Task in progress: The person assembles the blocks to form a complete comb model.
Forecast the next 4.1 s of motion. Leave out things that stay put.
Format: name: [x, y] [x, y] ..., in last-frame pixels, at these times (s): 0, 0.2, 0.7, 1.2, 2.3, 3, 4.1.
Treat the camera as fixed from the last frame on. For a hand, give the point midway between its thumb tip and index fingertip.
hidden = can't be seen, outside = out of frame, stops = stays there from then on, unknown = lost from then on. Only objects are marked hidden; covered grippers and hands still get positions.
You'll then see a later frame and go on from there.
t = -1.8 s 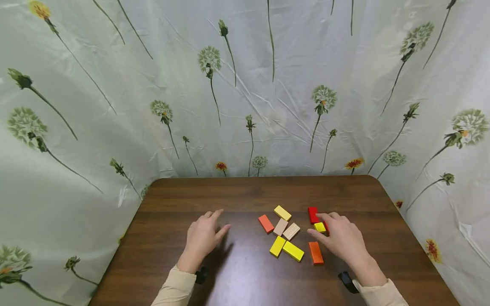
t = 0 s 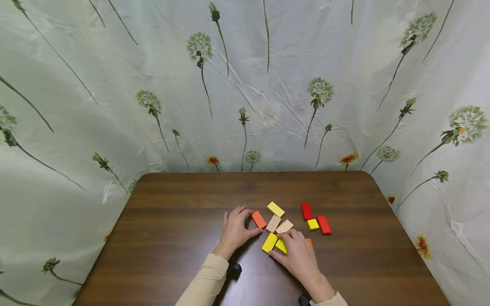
salmon-orange rectangular block: [259, 220] [258, 220] [239, 211] [218, 207] [218, 208] [218, 208] hidden
left hand: [256, 223] [254, 222] [234, 214] [212, 210] stops

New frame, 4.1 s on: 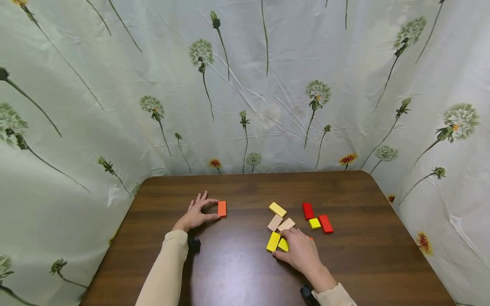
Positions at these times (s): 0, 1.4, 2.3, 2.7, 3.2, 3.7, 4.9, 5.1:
bright yellow rectangular block: [273, 242] [243, 235] [236, 231] [234, 227] [233, 224] [229, 222] [225, 224] [225, 224]
right hand: [275, 248] [244, 239] [238, 233] [235, 229] [233, 226] [230, 223] [225, 225] [225, 225]

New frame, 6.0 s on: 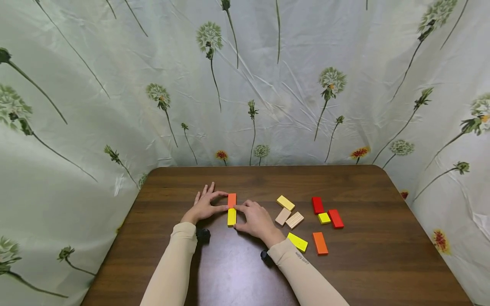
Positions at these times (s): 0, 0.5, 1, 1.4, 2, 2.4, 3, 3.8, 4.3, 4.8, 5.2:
right hand: [231, 218] [230, 218] [230, 218] [230, 218] [229, 218] [229, 218] [230, 218] [239, 214] [275, 203] [286, 206] [286, 206]

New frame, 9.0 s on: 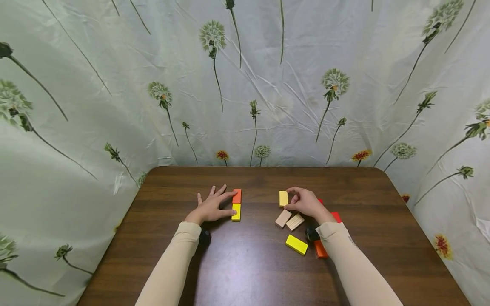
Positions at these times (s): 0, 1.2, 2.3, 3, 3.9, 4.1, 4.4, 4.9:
pale yellow rectangular block: [283, 199] [274, 206] [246, 234] [237, 236] [236, 230] stops
right hand: [284, 201] [274, 209] [246, 238] [237, 239] [236, 233] stops

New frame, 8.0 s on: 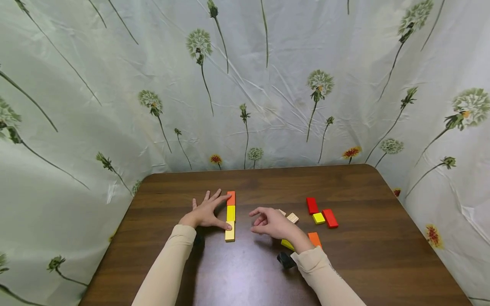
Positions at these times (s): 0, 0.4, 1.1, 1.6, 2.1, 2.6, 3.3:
right hand: [249, 226] [270, 216] [283, 217] [315, 216] [320, 220] [318, 223] [318, 224]

